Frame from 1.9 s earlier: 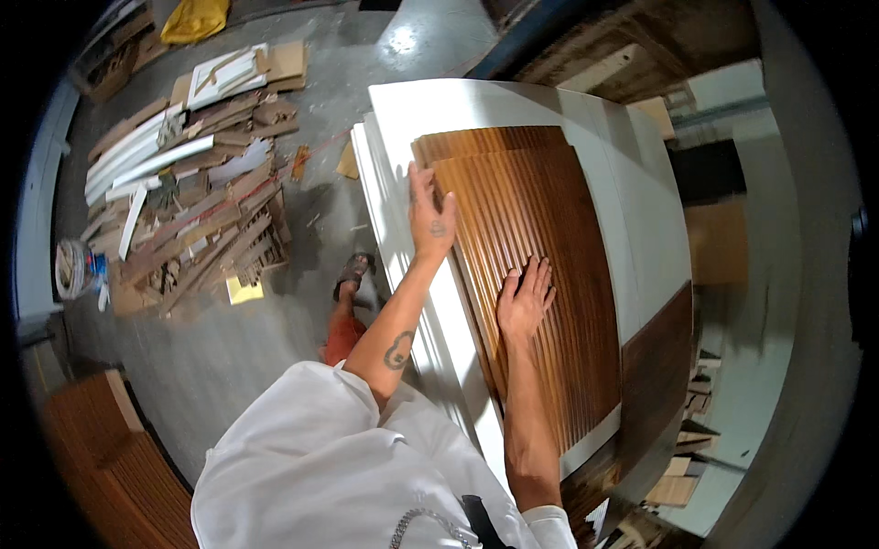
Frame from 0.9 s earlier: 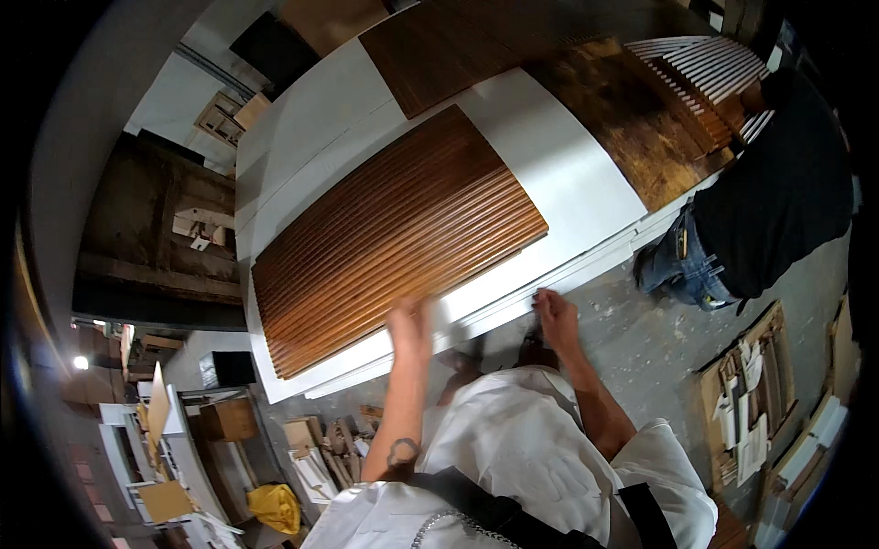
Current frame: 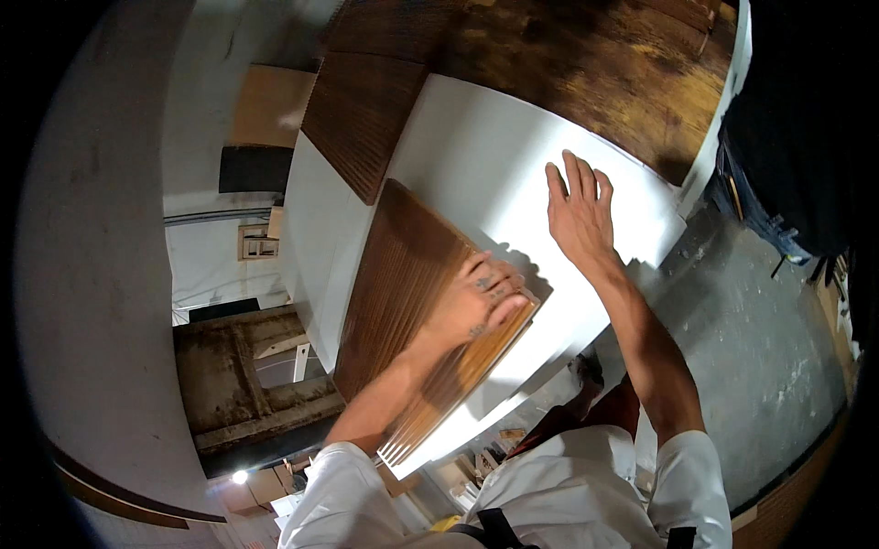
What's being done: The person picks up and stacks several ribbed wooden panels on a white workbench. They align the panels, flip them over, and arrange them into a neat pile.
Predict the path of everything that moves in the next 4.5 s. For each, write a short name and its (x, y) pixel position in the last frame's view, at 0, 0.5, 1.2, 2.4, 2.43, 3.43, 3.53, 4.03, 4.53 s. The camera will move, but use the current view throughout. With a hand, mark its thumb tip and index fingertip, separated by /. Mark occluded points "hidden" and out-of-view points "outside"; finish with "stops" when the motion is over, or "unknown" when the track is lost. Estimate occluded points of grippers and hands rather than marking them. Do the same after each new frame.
left hand: (520, 299)/(518, 283) (446, 205)/(432, 214) (528, 266)/(502, 265) (393, 208)/(378, 207) (393, 208)/(378, 206) unknown

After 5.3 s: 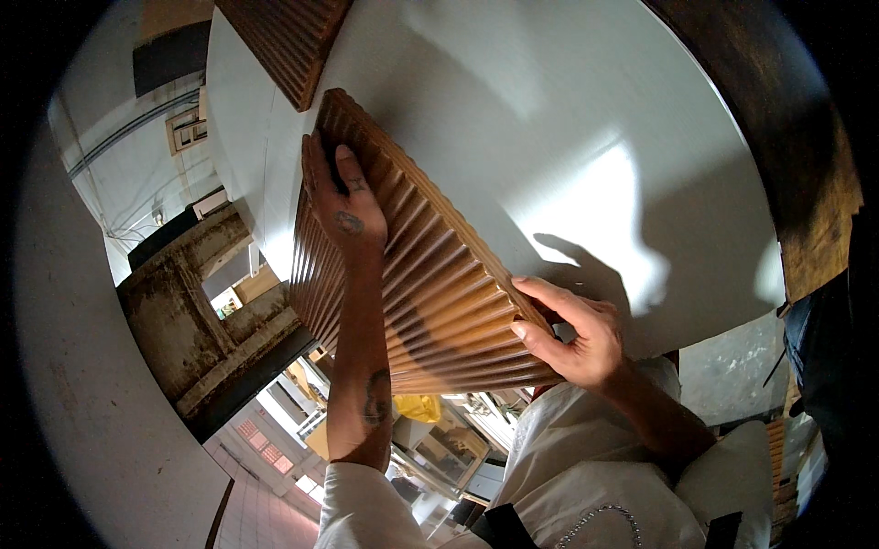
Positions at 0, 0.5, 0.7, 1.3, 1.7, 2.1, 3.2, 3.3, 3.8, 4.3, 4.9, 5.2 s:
ribbed brown wooden panel: (393, 288) (393, 288) (393, 288) (393, 288) (393, 288) (393, 288) (393, 288) (393, 288) (393, 288) (393, 288) (393, 288) (362, 296)
right hand: (522, 329)/(521, 286) (437, 245)/(442, 172) (438, 242)/(442, 173) (497, 289)/(505, 243) (498, 286)/(503, 244) (497, 284)/(501, 244) (497, 283)/(503, 243) (496, 281)/(504, 243) (483, 268)/(490, 224) (349, 124)/(361, 81) (454, 216)/(440, 164) (543, 283)/(549, 250)

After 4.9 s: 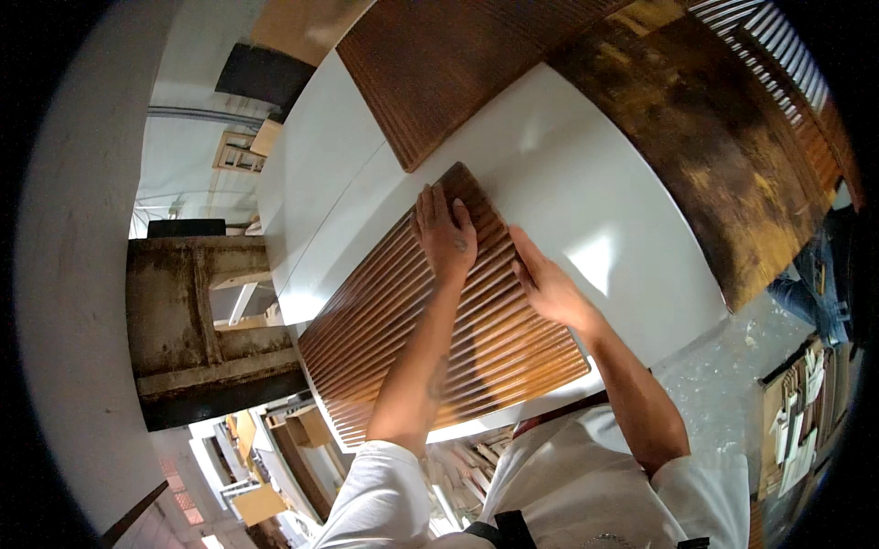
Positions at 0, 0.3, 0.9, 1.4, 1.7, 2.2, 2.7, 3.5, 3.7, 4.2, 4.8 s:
ribbed brown wooden panel: (433, 323) (410, 325) (395, 347) (379, 369) (385, 353) (371, 369) (406, 336) (410, 328) (418, 329) (409, 337) (426, 342)
left hand: (459, 202)/(436, 187) (401, 246)/(385, 231) (328, 386)/(333, 387) (325, 401)/(340, 395) (321, 393)/(334, 387) (358, 436)/(358, 420) (334, 397)/(342, 399) (414, 232)/(396, 221) (443, 185)/(436, 186) (387, 247)/(386, 243) (302, 346)/(302, 343)
right hand: (518, 260)/(512, 230) (567, 312)/(567, 299) (554, 303)/(579, 313) (576, 279)/(587, 282) (613, 230)/(618, 237) (592, 345)/(603, 321) (552, 337)/(581, 334) (486, 305)/(505, 281) (484, 224)/(486, 209) (511, 214)/(504, 194) (509, 206)/(508, 190)

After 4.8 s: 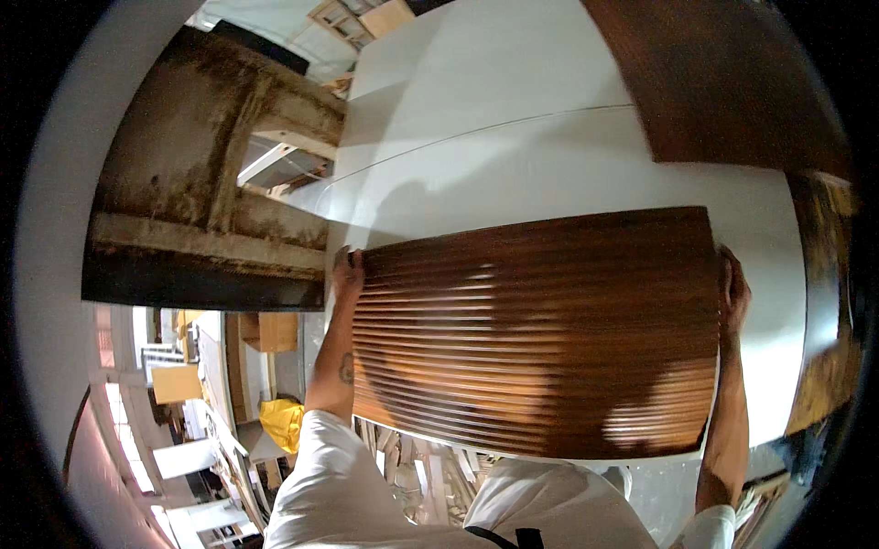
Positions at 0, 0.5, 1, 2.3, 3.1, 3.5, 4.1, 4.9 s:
ribbed brown wooden panel: (536, 336) (545, 330) (550, 328) (527, 320) stops
left hand: (340, 259)/(338, 254) (330, 347)/(333, 346) (331, 387)/(340, 394) (671, 305)/(648, 268) stops
right hand: (720, 262)/(718, 245) (699, 390)/(714, 364) (693, 431)/(702, 413) (683, 425)/(697, 395) (697, 397)/(700, 378) stops

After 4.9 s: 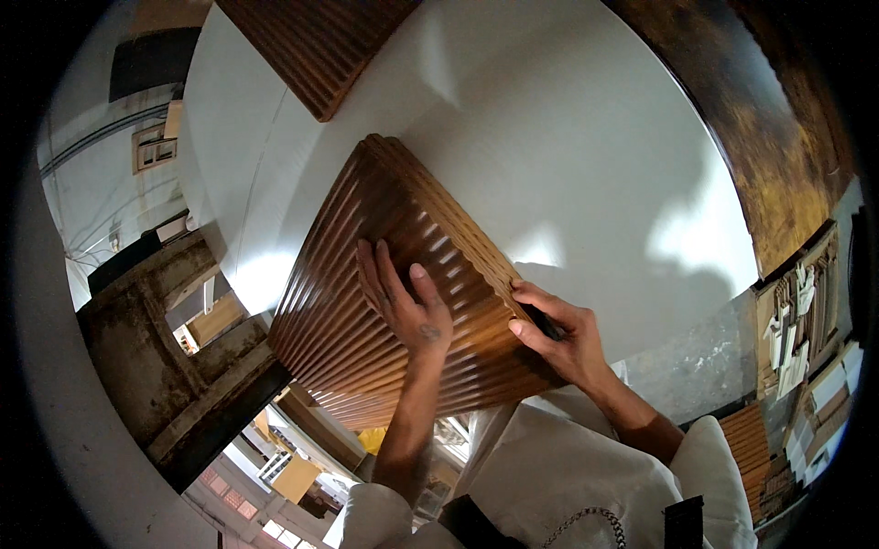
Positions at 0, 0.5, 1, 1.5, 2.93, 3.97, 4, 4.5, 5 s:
ribbed brown wooden panel: (316, 41) (316, 41) (316, 41) (316, 41) (316, 41) (316, 41) (285, 42) (253, 81) (212, 144)
left hand: (418, 265)/(380, 242) (418, 264)/(380, 240) (418, 258)/(379, 236) (483, 296)/(444, 247) (397, 404)/(367, 394) (331, 363)/(322, 352) (325, 357)/(315, 347) (287, 149)/(288, 154) (247, 166)/(266, 158)
right hand: (516, 325)/(519, 299) (517, 323)/(519, 301) (514, 331)/(519, 291) (547, 375)/(557, 326) (582, 404)/(588, 380) outside outside outside outside

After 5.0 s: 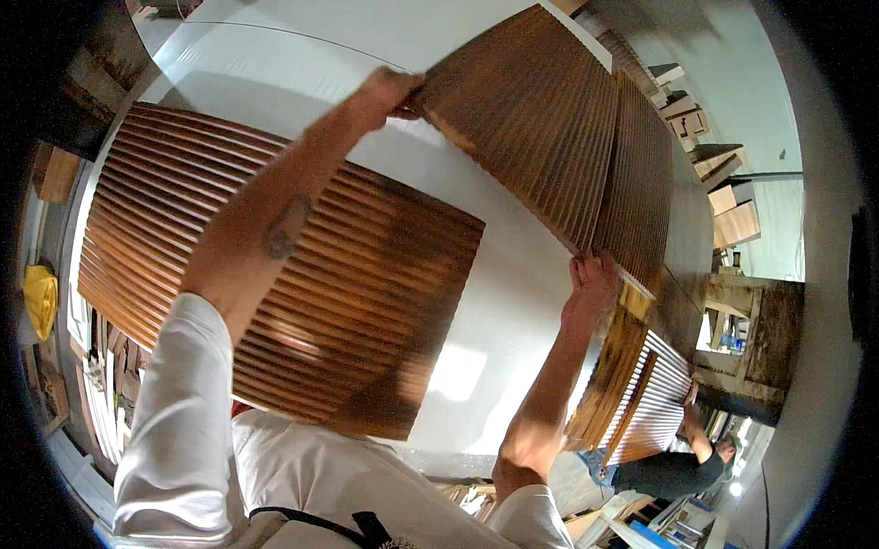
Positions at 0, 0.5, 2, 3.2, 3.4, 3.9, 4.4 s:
ribbed brown wooden panel: (536, 124) (374, 175) (297, 283) (294, 317) (291, 311) (287, 302) (287, 291)
left hand: (432, 77)/(425, 88) (222, 123)/(247, 129) (157, 342)/(157, 344) (399, 456)/(380, 427) stops
right hand: (594, 262)/(605, 256) (537, 392)/(561, 363) (336, 452)/(373, 450) (330, 446)/(331, 431) (322, 448)/(326, 431) (321, 451)/(325, 440) (298, 440)/(314, 424)

